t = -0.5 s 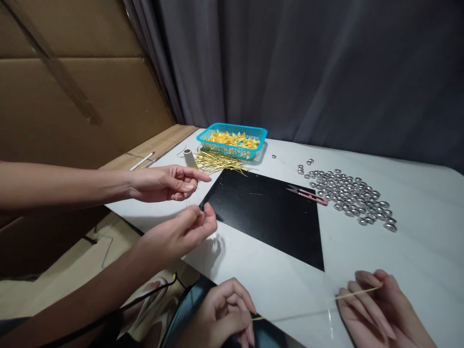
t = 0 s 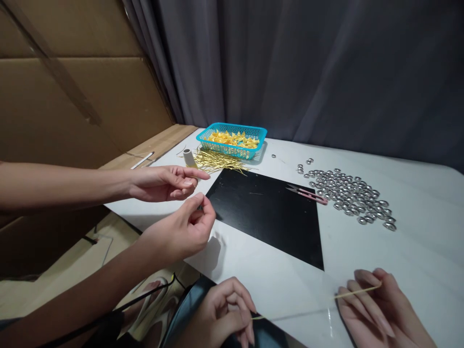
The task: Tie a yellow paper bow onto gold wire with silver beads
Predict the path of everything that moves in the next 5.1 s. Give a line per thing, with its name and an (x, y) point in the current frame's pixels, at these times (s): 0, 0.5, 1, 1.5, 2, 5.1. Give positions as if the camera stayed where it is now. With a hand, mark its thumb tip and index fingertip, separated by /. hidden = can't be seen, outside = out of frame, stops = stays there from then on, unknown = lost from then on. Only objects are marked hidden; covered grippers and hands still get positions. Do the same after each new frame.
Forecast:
length of yellow thread: (319, 304) (319, 305) (318, 304) (318, 305) (318, 305) (305, 288)
left hand: (202, 217)/(202, 217) (255, 304)/(252, 301) (257, 310)/(250, 311) (256, 308)/(249, 311) (256, 308)/(249, 311) (235, 286)/(235, 293)

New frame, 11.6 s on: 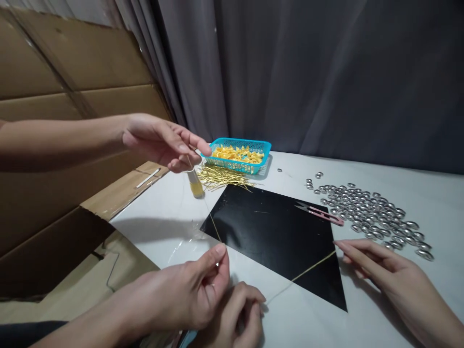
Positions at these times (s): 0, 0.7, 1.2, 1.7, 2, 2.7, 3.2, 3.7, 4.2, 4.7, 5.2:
length of yellow thread: (301, 275) (304, 280) (308, 286) (305, 279) (302, 284) stops
left hand: (207, 269)/(243, 280) (208, 241)/(207, 240) (197, 228)/(191, 238) (240, 293)/(243, 295) (256, 303)/(258, 304) (258, 310)/(260, 313) (255, 308)/(260, 313) (256, 312)/(259, 317) stops
right hand: (342, 245)/(338, 249) (349, 246)/(343, 251) (348, 247)/(338, 250) (352, 248)/(340, 251) (350, 253)/(340, 256) stops

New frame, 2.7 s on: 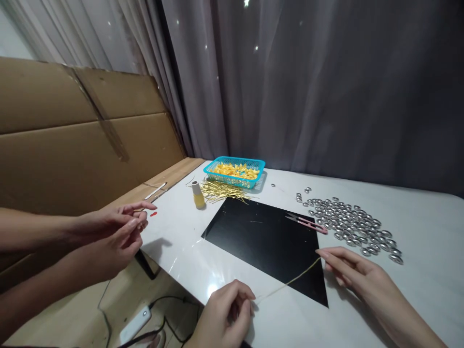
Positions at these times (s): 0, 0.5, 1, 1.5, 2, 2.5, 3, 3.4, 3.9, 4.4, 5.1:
left hand: (251, 304)/(252, 307) (248, 302)/(252, 307) (249, 305)/(252, 310) (249, 305)/(252, 310) (248, 303)/(253, 311) (248, 302)/(253, 310) (247, 302)/(253, 311) (244, 301)/(252, 309) (244, 296)/(248, 295) stops
right hand: (321, 250)/(318, 257) (321, 250)/(318, 258) (322, 249)/(320, 257) (322, 249)/(319, 256) (322, 249)/(319, 256) (322, 249)/(321, 258) (322, 250)/(320, 257) (321, 249)/(322, 257) (331, 247)/(333, 256) (327, 247)/(330, 257) (328, 248)/(328, 255)

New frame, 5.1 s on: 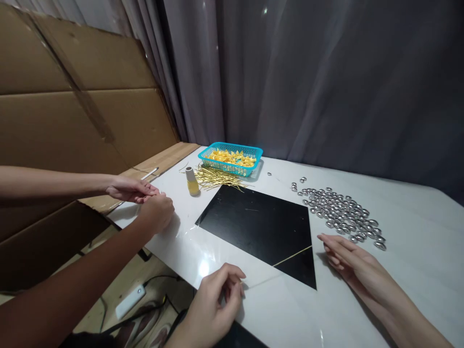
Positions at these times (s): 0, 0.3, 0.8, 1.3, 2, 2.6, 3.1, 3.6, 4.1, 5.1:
length of yellow thread: (280, 263) (280, 263) (280, 262) (281, 263) (284, 264) (301, 271) (331, 261) (331, 261) (331, 261) (336, 262)
right hand: (323, 236)/(320, 242) (322, 237)/(320, 243) (324, 238)/(320, 242) (322, 236)/(321, 243) (326, 235)/(328, 244) (349, 230)/(351, 236) (417, 228)/(430, 234) (302, 279)/(298, 270) (299, 279)/(298, 277) (297, 268)/(296, 274)

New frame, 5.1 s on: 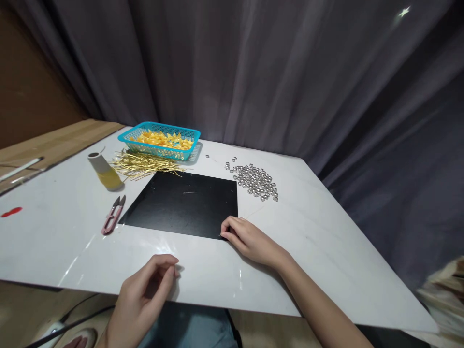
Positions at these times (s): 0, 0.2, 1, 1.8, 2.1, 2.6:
right hand: (224, 233)/(224, 238) (222, 233)/(222, 238) (216, 240)/(211, 235) (211, 249)/(204, 242) (208, 254)/(200, 246) (207, 257)/(200, 248)

